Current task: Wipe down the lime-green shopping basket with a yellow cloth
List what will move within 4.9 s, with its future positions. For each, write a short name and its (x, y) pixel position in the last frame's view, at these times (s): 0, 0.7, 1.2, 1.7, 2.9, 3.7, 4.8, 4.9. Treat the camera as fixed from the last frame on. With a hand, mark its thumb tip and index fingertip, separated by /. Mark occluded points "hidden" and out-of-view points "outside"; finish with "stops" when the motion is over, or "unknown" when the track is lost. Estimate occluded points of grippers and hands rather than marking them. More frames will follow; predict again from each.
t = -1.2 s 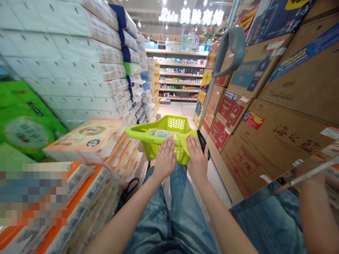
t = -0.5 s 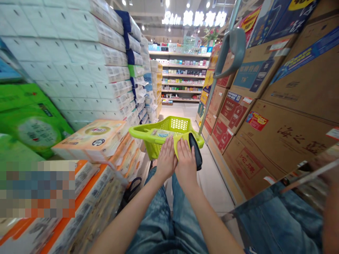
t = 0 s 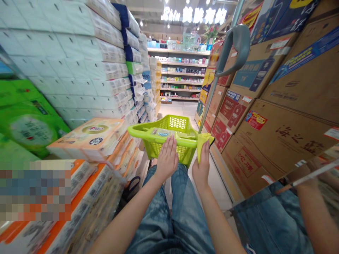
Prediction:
yellow cloth with dark backing: (204, 143) (191, 143) (199, 144) (204, 142) (204, 142) (199, 143) (202, 140) (194, 143)
right hand: (197, 160)/(204, 142) (186, 158)/(186, 143) (191, 158)/(196, 143) (197, 159)/(203, 143) (199, 159)/(203, 143) (191, 158)/(194, 142) (192, 156)/(200, 142) (184, 156)/(188, 142)

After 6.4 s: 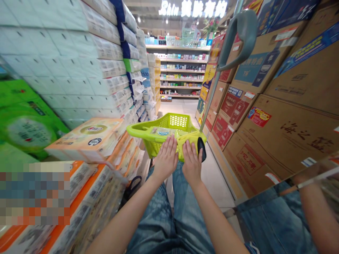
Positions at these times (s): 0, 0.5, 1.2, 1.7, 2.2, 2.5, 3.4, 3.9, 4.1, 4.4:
lime-green shopping basket cart: (168, 136) (168, 136) (167, 134) (168, 135) (168, 135) (168, 133) (168, 132) (169, 136) (169, 133) (170, 125)
yellow cloth with dark backing: (192, 141) (197, 141) (192, 141) (204, 142) (205, 140) (197, 140) (192, 141) (200, 137) (197, 133) (188, 121)
right hand: (188, 157)/(185, 143) (191, 158)/(193, 142) (185, 158)/(186, 143) (194, 159)/(201, 143) (194, 157)/(202, 141) (193, 157)/(194, 142) (189, 159)/(190, 143) (207, 142)/(194, 134) (204, 139)/(193, 131) (193, 127)/(186, 122)

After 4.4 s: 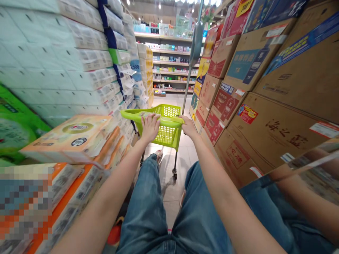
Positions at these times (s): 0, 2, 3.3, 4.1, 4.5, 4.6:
lime-green shopping basket cart: (159, 125) (162, 138) (155, 138) stops
yellow cloth with dark backing: (178, 121) (168, 138) (163, 128) (128, 111) (122, 101) (125, 108)
left hand: (158, 123)/(159, 117) (122, 121)/(122, 115) (126, 141)/(143, 139) (128, 141)/(141, 138) stops
right hand: (182, 127)/(176, 122) (172, 143)/(164, 135) (171, 131)/(160, 125) (135, 122)/(114, 124) (128, 116)/(105, 117) (130, 123)/(110, 126)

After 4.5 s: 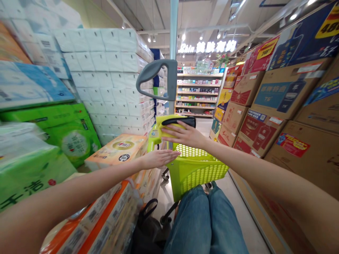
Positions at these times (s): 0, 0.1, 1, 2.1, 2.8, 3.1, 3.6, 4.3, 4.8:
yellow cloth with dark backing: (175, 125) (175, 131) (178, 115) (177, 116) (176, 133) (177, 108) (176, 130) (176, 123) (177, 134)
right hand: (175, 137)/(162, 138) (175, 144)/(163, 146) (179, 129)/(166, 126) (177, 129)/(164, 127) (177, 143)/(165, 142) (179, 120)/(164, 118) (178, 142)/(165, 143) (179, 134)/(166, 135) (178, 145)/(167, 146)

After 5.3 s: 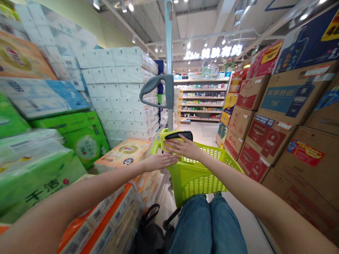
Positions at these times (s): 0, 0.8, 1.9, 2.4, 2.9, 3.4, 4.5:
yellow cloth with dark backing: (175, 139) (176, 132) (176, 142) (177, 121) (176, 113) (176, 119) (177, 141)
right hand: (176, 148)/(164, 148) (177, 143)/(164, 141) (177, 151)/(165, 148) (177, 133)/(164, 128) (177, 123)/(163, 119) (178, 129)/(164, 127) (178, 152)/(168, 152)

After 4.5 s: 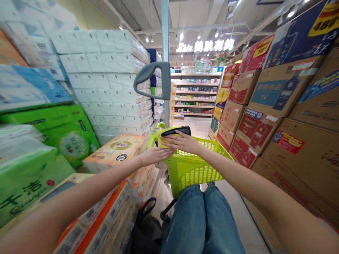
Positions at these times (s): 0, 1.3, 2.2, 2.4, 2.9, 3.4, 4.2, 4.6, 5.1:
yellow cloth with dark backing: (173, 135) (172, 134) (172, 114) (173, 111) (173, 125) (174, 138) (174, 127) (174, 136) (174, 117)
right hand: (174, 146)/(164, 146) (173, 140)/(159, 138) (174, 122)/(161, 116) (173, 117)/(161, 109) (174, 132)/(162, 128) (174, 145)/(163, 142) (175, 134)/(163, 130) (175, 143)/(163, 138) (175, 127)/(163, 119)

